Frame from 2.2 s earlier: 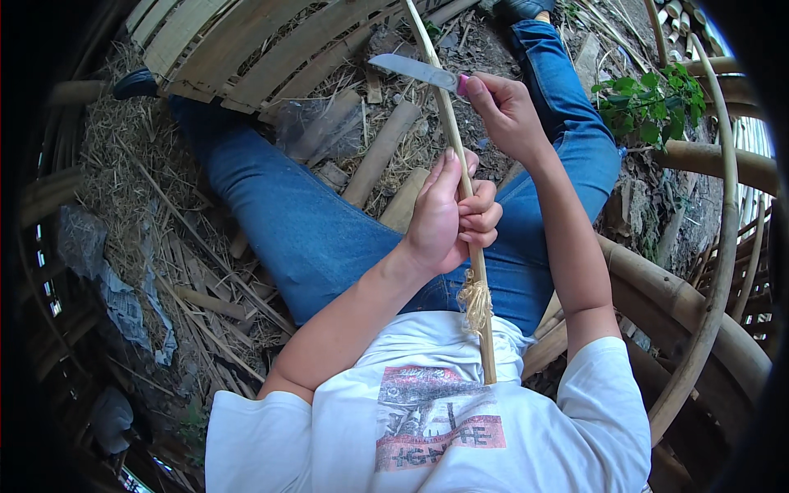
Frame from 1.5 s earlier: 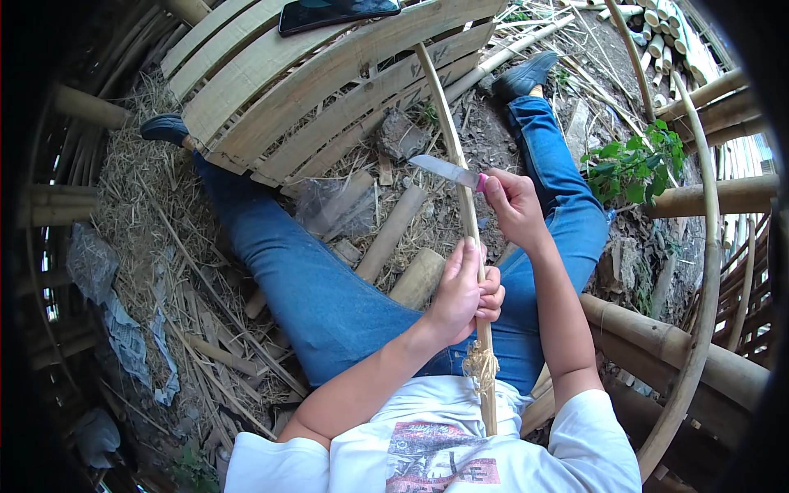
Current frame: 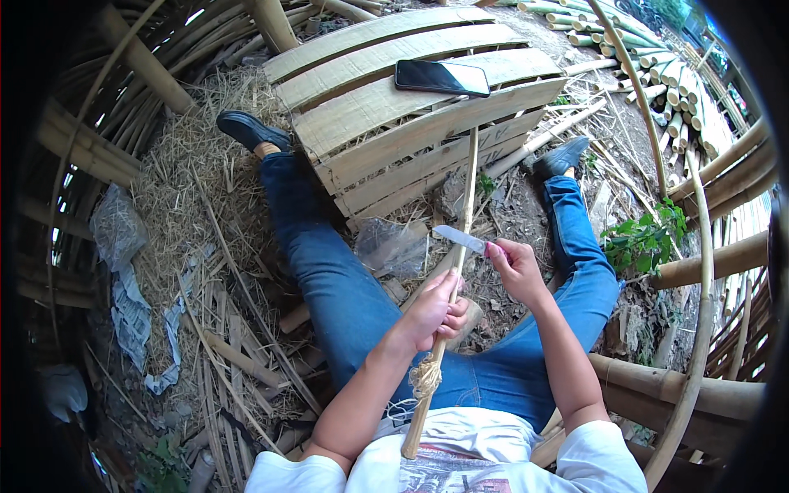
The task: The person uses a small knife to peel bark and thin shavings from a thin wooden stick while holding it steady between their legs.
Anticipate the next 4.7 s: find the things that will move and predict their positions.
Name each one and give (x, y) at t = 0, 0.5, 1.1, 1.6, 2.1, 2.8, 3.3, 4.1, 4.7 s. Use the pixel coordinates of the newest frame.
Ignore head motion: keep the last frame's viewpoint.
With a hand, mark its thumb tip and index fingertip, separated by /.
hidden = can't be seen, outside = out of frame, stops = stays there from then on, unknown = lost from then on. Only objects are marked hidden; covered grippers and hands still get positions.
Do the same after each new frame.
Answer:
thin wooden stick with shavings: (454, 281) (416, 274) (394, 268) (407, 274) (402, 253) (486, 264) (487, 261) (484, 281) (484, 281)
small knife with pink handle: (476, 244) (483, 240) (490, 245) (495, 241) (501, 237) (493, 217) (488, 209) (488, 207) (485, 218)
left hand: (452, 266)/(458, 283) (417, 256)/(419, 279) (393, 259)/(393, 282) (405, 258)/(407, 282) (410, 218)/(412, 242) (482, 227)/(494, 238) (486, 231)/(487, 234) (487, 204)/(485, 212) (487, 216)/(479, 217)
right hand: (489, 241)/(491, 259) (494, 239)/(494, 256) (502, 245)/(497, 260) (506, 241)/(502, 257) (511, 239)/(505, 255) (507, 218)/(511, 231) (501, 211)/(505, 216) (494, 201)/(492, 206) (492, 213)/(492, 216)

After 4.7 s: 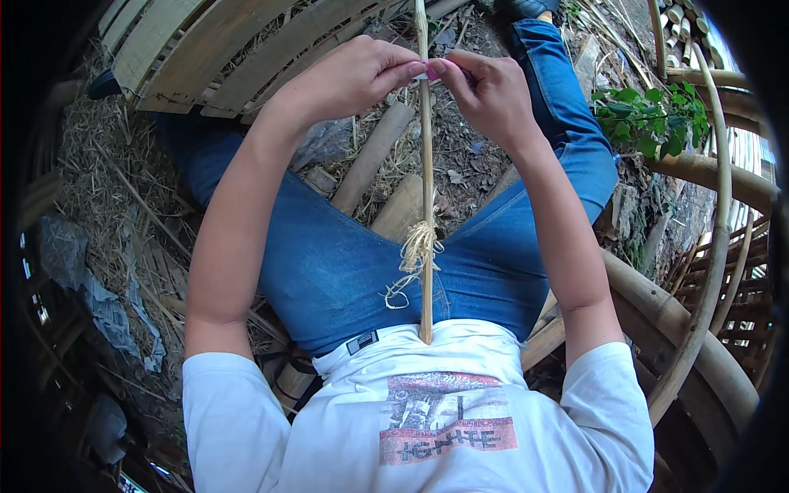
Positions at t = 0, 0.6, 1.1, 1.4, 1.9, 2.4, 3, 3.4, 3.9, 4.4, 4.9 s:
thin wooden stick with shavings: (428, 160) (428, 160) (428, 160) (428, 160) (428, 160) (428, 149) (405, 149) (402, 147) (427, 152) (464, 126) (452, 126)
small knife with pink handle: (423, 71) (425, 106) (429, 149) (429, 171) (431, 204) (532, 144) (519, 138) (513, 135) (525, 126) (514, 129) (546, 123)
left hand: (423, 68)/(413, 70) (422, 105)/(424, 104) (426, 149)/(420, 150) (426, 174)/(421, 174) (386, 98)/(417, 130) (418, 91)/(441, 108) (398, 95)/(408, 120) (390, 101)/(402, 126) (416, 100)/(425, 127) (453, 102)/(474, 134) (442, 105)/(460, 137)
right hand: (432, 64)/(434, 66) (433, 100)/(444, 105) (435, 143)/(454, 150) (436, 167)/(461, 176) (454, 194)/(468, 209) (555, 142)/(538, 174) (540, 137)/(523, 165) (532, 131)/(512, 162) (545, 125)/(519, 152) (535, 124)/(515, 153) (565, 119)/(543, 147)

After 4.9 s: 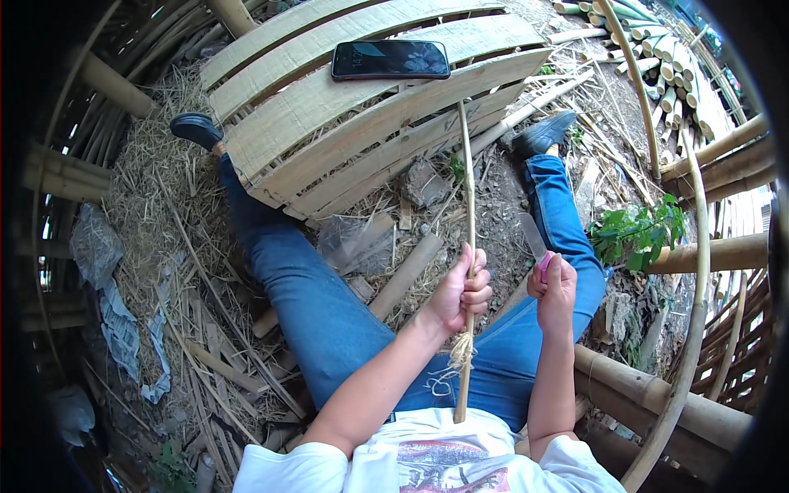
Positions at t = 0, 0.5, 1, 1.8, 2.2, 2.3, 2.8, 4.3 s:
thin wooden stick with shavings: (471, 256) (389, 270) (444, 276) (465, 283) (483, 278) (481, 281) (446, 286) (357, 297)
small knife with pink handle: (541, 253) (529, 251) (486, 236) (509, 224) (521, 217) (528, 219) (524, 223) (455, 223)
left hand: (465, 239)/(476, 266) (384, 258)/(387, 286) (439, 253)/(447, 285) (462, 257)/(474, 288) (474, 263)/(488, 291) (470, 263)/(481, 293) (440, 264)/(449, 296) (351, 302)/(355, 324)
right hand: (555, 248)/(538, 272) (543, 246)/(526, 271) (502, 233)/(494, 258) (521, 222)/(514, 239) (537, 217)/(528, 241) (545, 219)/(535, 245) (541, 220)/(528, 247) (474, 217)/(477, 240)

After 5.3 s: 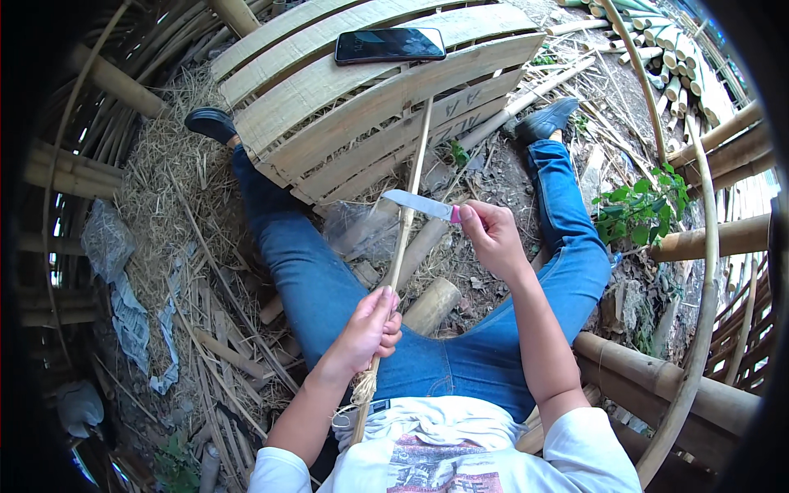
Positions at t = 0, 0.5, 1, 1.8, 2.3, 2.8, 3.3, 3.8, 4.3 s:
thin wooden stick with shavings: (397, 265) (392, 264) (382, 259) (414, 250) (441, 246) (445, 247) (446, 260) stops
small knife with pink handle: (441, 211) (452, 207) (460, 203) (454, 206) (457, 188) (450, 182) (455, 184) (458, 181) (449, 217)
left hand: (391, 282)/(394, 304) (388, 283)/(390, 304) (379, 261)/(380, 284) (416, 244)/(417, 266) (445, 229)/(449, 252) (451, 230)/(456, 251) (447, 175)/(441, 168) (453, 178)/(443, 197) (443, 212)/(437, 233)
right hand: (461, 205)/(460, 223) (469, 202)/(468, 220) (477, 200)/(472, 217) (471, 203)/(467, 220) (474, 187)/(476, 197) (468, 181)/(475, 186) (465, 184)/(469, 185) (463, 179)/(472, 179) (456, 211)/(465, 210)

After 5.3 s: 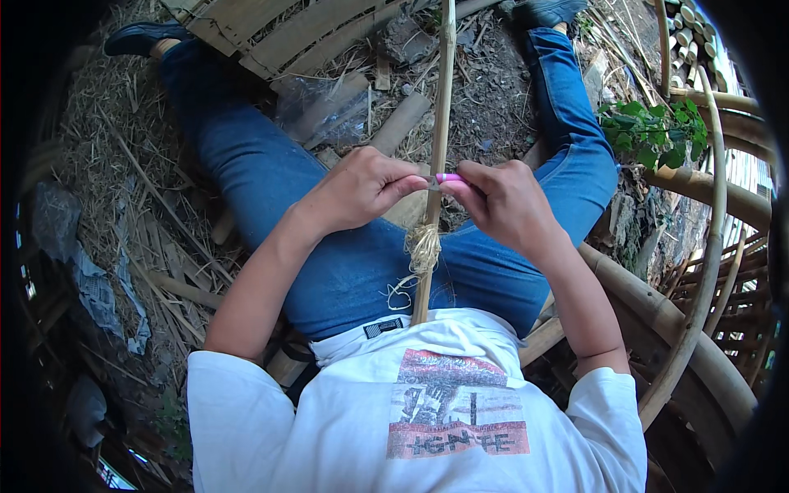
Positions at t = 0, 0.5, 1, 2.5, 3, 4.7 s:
small knife with pink handle: (433, 180) (440, 125) (448, 35) (446, 94) (443, 136) (429, 43)
left hand: (424, 176)/(410, 179) (439, 126)/(431, 121) (445, 31)/(428, 45) (439, 94)/(427, 97) (436, 139)/(422, 137) (435, 36)/(423, 36)
right hand: (443, 182)/(466, 187) (451, 122)/(464, 130) (462, 27)/(462, 23) (455, 94)/(465, 96) (448, 140)/(471, 145) (444, 41)/(436, 37)

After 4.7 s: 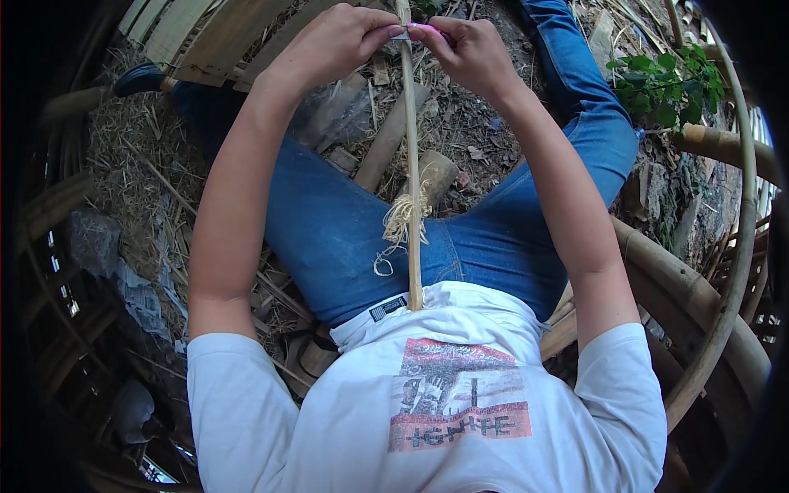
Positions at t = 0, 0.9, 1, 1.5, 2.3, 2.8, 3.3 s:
small knife with pink handle: (403, 33) (403, 93) (405, 114) (409, 149) (414, 115) (400, 20) (410, 49)
left hand: (403, 26)/(394, 29) (397, 90)/(389, 92) (398, 111)/(388, 113) (401, 149)/(386, 151) (405, 107)/(391, 115) (395, 16)/(393, 17) (405, 45)/(407, 44)
right hand: (418, 28)/(412, 26) (413, 89)/(423, 93) (414, 110)/(426, 113) (418, 150)/(439, 152) (425, 106)/(435, 115) (414, 10)/(423, 12) (423, 42)/(424, 40)

